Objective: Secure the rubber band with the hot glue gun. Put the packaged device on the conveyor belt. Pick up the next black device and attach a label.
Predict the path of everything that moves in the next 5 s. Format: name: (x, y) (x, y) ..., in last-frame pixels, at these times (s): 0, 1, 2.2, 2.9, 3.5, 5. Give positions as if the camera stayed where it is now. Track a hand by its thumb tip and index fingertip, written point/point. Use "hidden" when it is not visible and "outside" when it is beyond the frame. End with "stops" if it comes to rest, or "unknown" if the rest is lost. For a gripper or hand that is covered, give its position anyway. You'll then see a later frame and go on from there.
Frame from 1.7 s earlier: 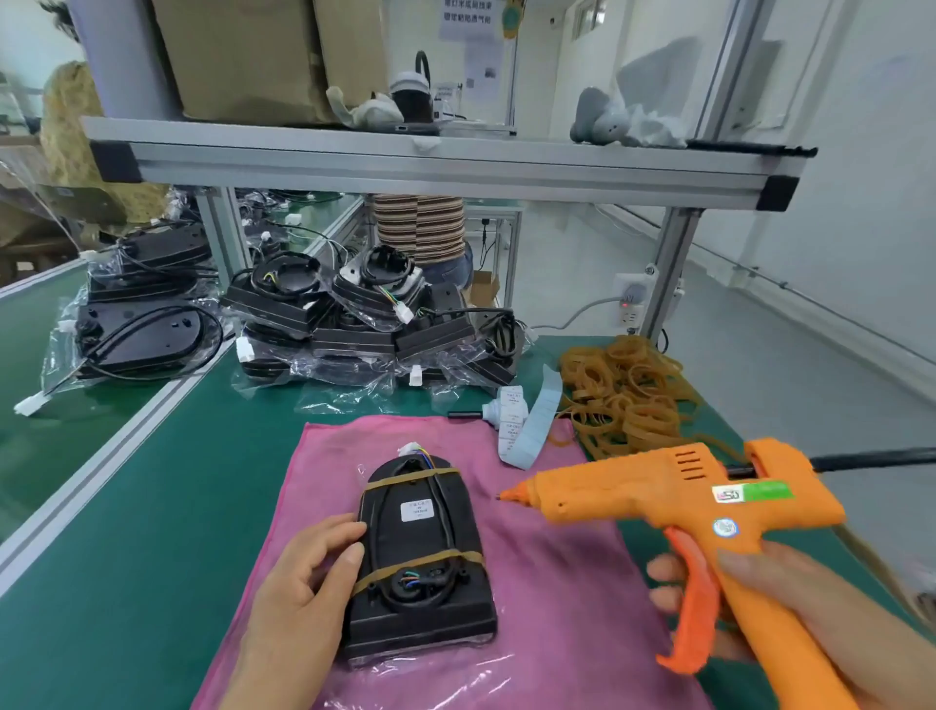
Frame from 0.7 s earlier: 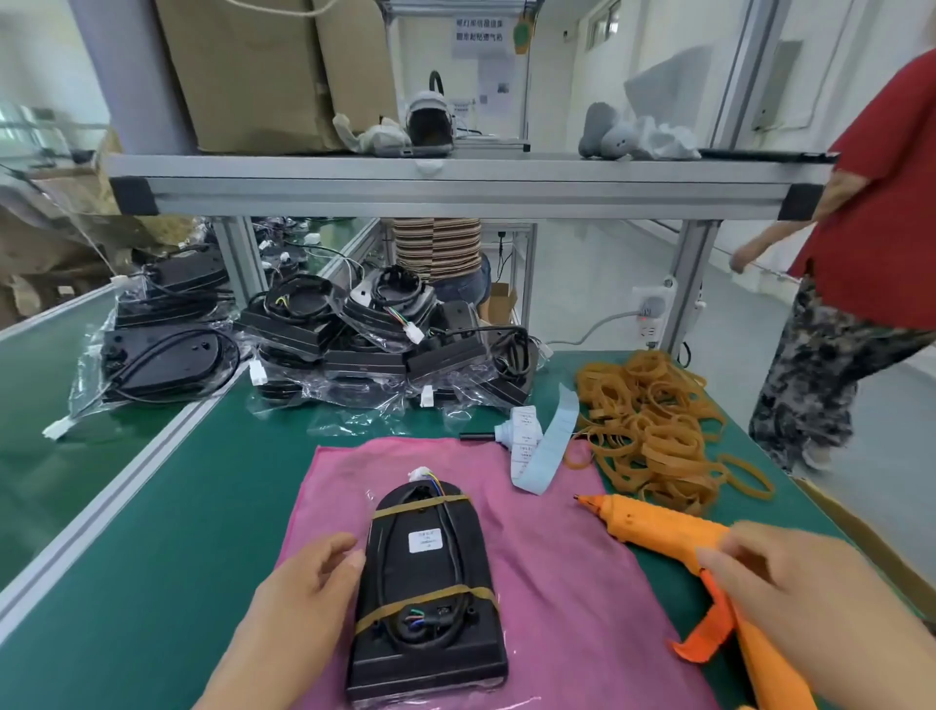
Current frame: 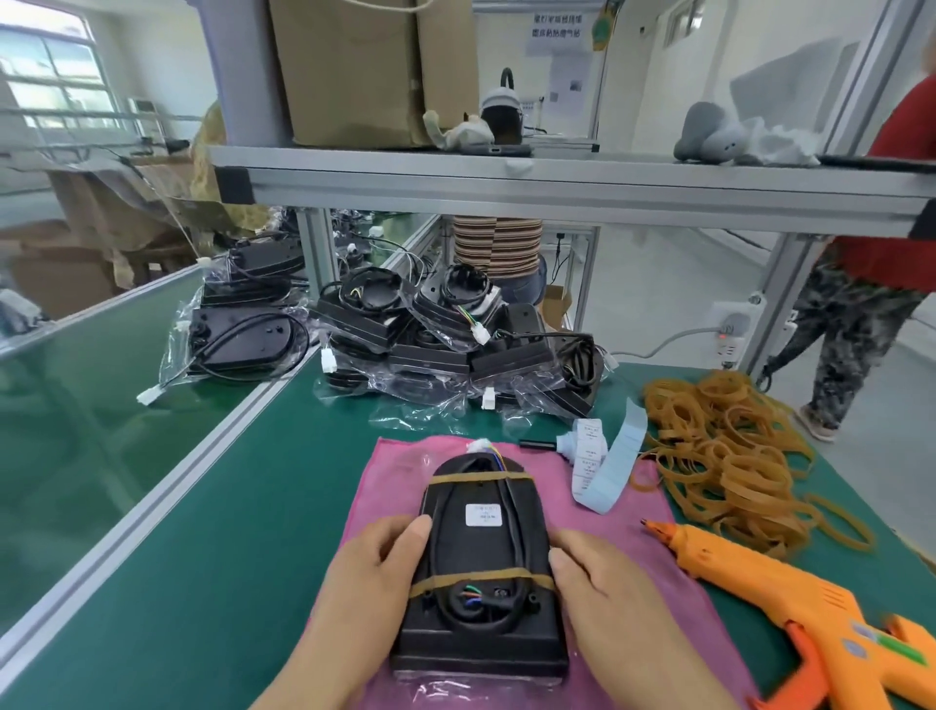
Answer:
black device with two rubber bands: (481, 568) outside outside hidden hidden hidden
black device with red lens in a clear bag: (458, 305) (458, 305) (458, 305) (459, 310) (458, 316) (497, 566)
left hand: (423, 520)/(440, 535) outside outside (427, 266)/(410, 269) (466, 283)/(421, 296) (528, 482)/(523, 468)
right hand: (553, 541)/(535, 547) outside outside (473, 311)/(471, 290) (461, 343)/(474, 315) (510, 508)/(510, 491)

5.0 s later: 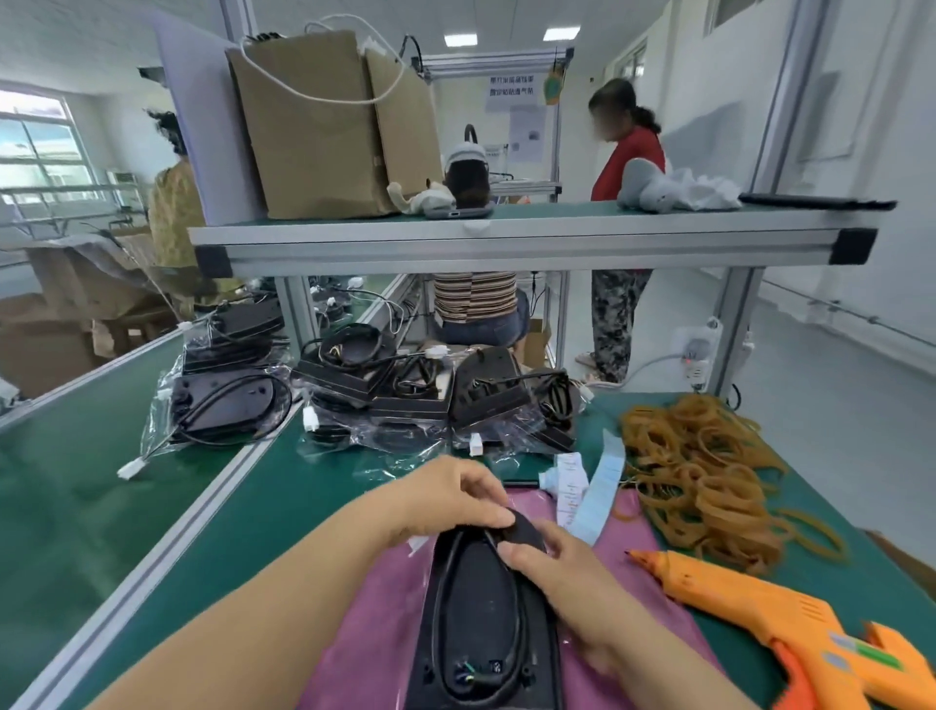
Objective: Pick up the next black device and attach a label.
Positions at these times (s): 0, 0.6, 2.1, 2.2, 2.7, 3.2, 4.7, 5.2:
black device with red lens in a clear bag: (486, 615) (502, 605) (502, 605) (502, 605) (502, 605) (502, 605) (491, 660) (481, 653)
light blue label strip: (585, 492) (585, 492) (582, 455) (584, 456) (580, 466) (578, 491) (588, 492) (588, 492)
small white label: hidden hidden (573, 432) (573, 437) (577, 438) (511, 493) (492, 609) (490, 608)
left hand: (511, 524)/(506, 511) (507, 479)/(497, 493) (571, 436)/(578, 423) (572, 437)/(577, 424) (575, 435)/(567, 436) (497, 489)/(496, 471) (488, 585)/(470, 538) (502, 584)/(468, 555)
right hand: (493, 554)/(494, 535) (598, 482)/(624, 491) (574, 430)/(559, 435) (578, 427)/(561, 434) (576, 435)/(571, 439) (578, 465)/(596, 470) (488, 597)/(508, 557) (504, 588)/(506, 554)

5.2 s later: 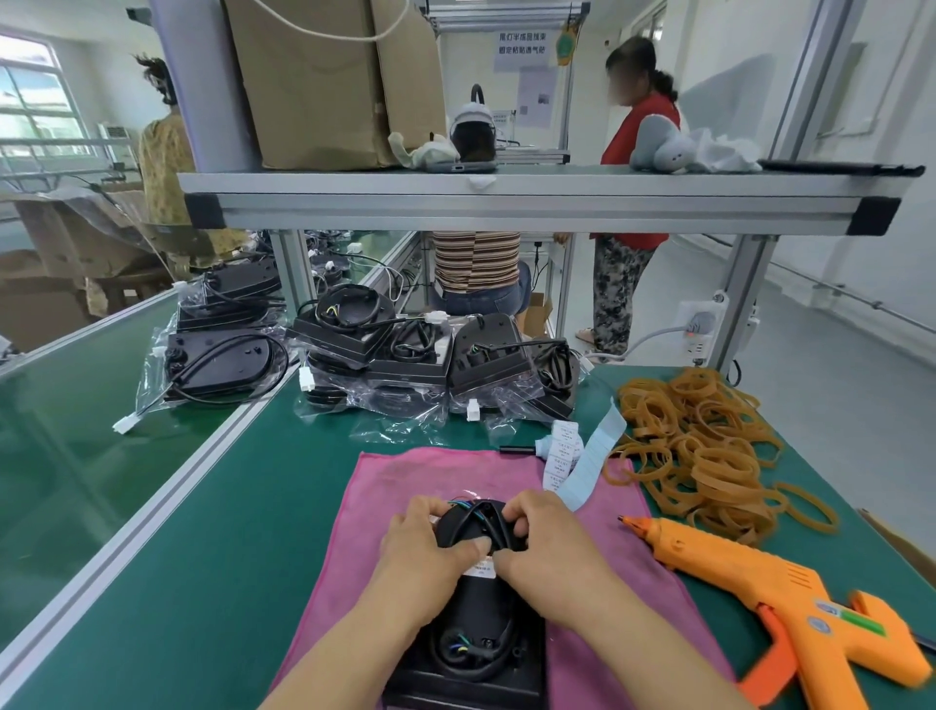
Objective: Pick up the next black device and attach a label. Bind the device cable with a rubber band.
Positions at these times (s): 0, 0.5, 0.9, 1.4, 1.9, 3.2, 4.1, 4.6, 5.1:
black device with red lens in a clear bag: (471, 608) (472, 603) (476, 588) (476, 588) (476, 588) (499, 518) (495, 551) (495, 555) (501, 563)
small white label: (481, 567) (483, 567) (479, 567) (479, 567) (479, 567) (502, 502) (498, 547) (497, 556) (495, 571)
tan rubber band: hidden hidden hidden (611, 450) (439, 423) (402, 422) (470, 479) (468, 478) (458, 493)
left hand: (494, 544)/(461, 516) (486, 571)/(449, 515) (425, 486)/(431, 501) (452, 430)/(471, 425) (404, 391)/(432, 420) (446, 457)/(460, 379) (504, 531)/(505, 420) (497, 540)/(514, 448) (486, 557)/(506, 473)
right hand: (496, 547)/(500, 516) (493, 530)/(514, 503) (621, 454)/(613, 459) (592, 431)/(590, 435) (497, 456)/(511, 453) (491, 477)/(468, 408) (504, 389)/(492, 380) (468, 446)/(469, 434) (456, 442)/(463, 437)

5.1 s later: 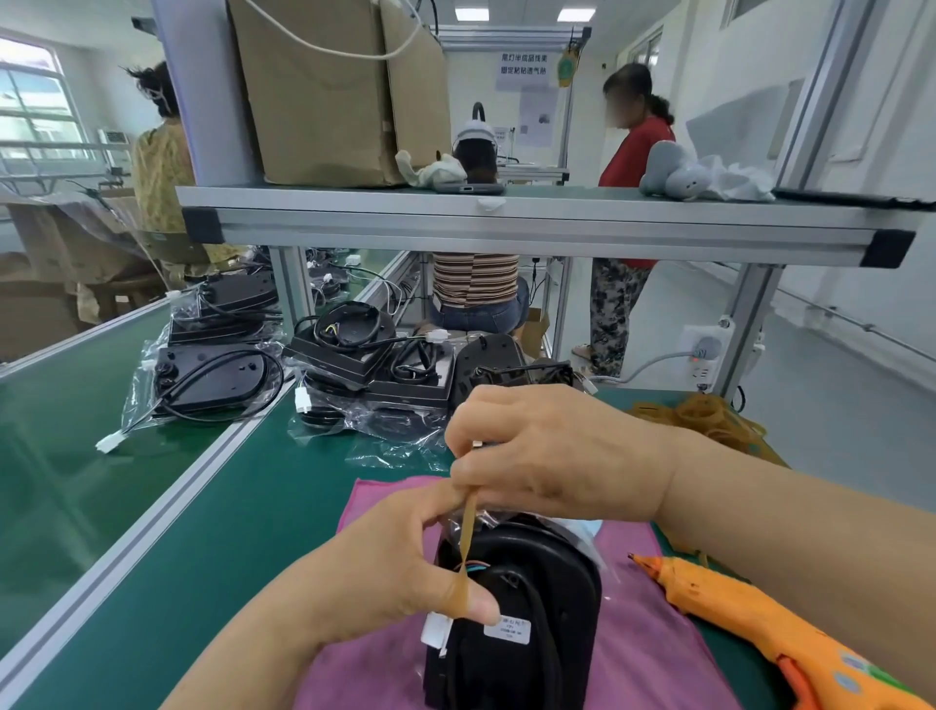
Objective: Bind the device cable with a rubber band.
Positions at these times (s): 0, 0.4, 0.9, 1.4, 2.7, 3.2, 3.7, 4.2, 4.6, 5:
black device with red lens in a clear bag: (515, 622) (511, 625) (534, 639) (533, 637) (499, 649) (504, 593) (537, 588) (492, 599) (503, 642) (501, 644)
small white label: (507, 629) (506, 625) (526, 634) (528, 632) (510, 642) hidden hidden hidden hidden hidden
tan rubber band: (467, 539) (490, 551) (577, 620) (578, 610) (498, 618) (541, 481) (521, 587) outside outside outside
left hand: (498, 612)/(517, 516) (498, 606)/(514, 484) (512, 610)/(526, 495) (512, 604)/(528, 500) (469, 465)/(475, 499) (408, 503)/(432, 453) (496, 546)/(498, 499) (472, 537)/(448, 561) (483, 584)/(468, 624) (444, 537)/(394, 602)
right hand: (466, 484)/(472, 476) (505, 432)/(521, 463) (668, 535)/(662, 593) (625, 545)/(606, 573) (504, 631)/(506, 511) (548, 531)/(533, 467) (519, 498)/(485, 529) (531, 481)/(500, 487) (555, 511)/(579, 559) (625, 496)/(629, 512)

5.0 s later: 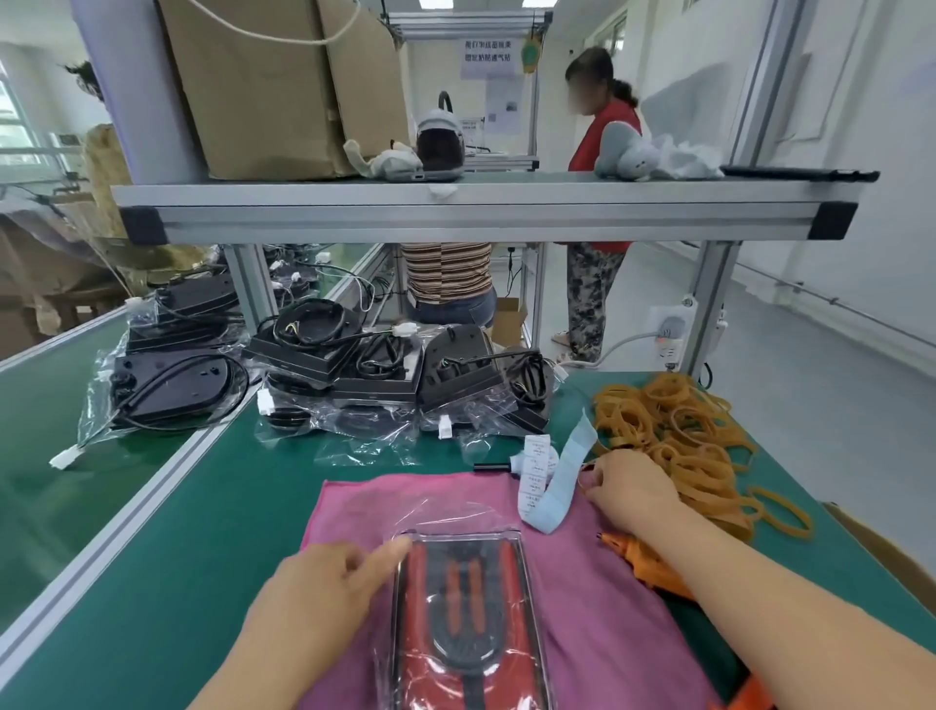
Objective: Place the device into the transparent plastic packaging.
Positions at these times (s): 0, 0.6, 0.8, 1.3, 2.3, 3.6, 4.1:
black device with red lens in a clear bag: (465, 622) (465, 622) (465, 622) (468, 631) (467, 578) (476, 587) (489, 589)
tan rubber band: outside outside outside outside (467, 678) (469, 683) (480, 687)
tan rubber band: (597, 471) (474, 528) (472, 535) (359, 495) (388, 501) (504, 528) (515, 561)
left hand: (407, 531)/(360, 599) (493, 434)/(486, 478) (467, 471)/(465, 509) (361, 510)/(395, 471) (428, 544)/(428, 413) (454, 557)/(475, 452) (467, 566)/(499, 474)
right hand: (594, 477)/(599, 493) (474, 478)/(486, 488) (467, 483)/(469, 487) (457, 544)/(498, 555) (464, 508)/(502, 491) (586, 460)/(560, 465) (585, 498)/(557, 506)

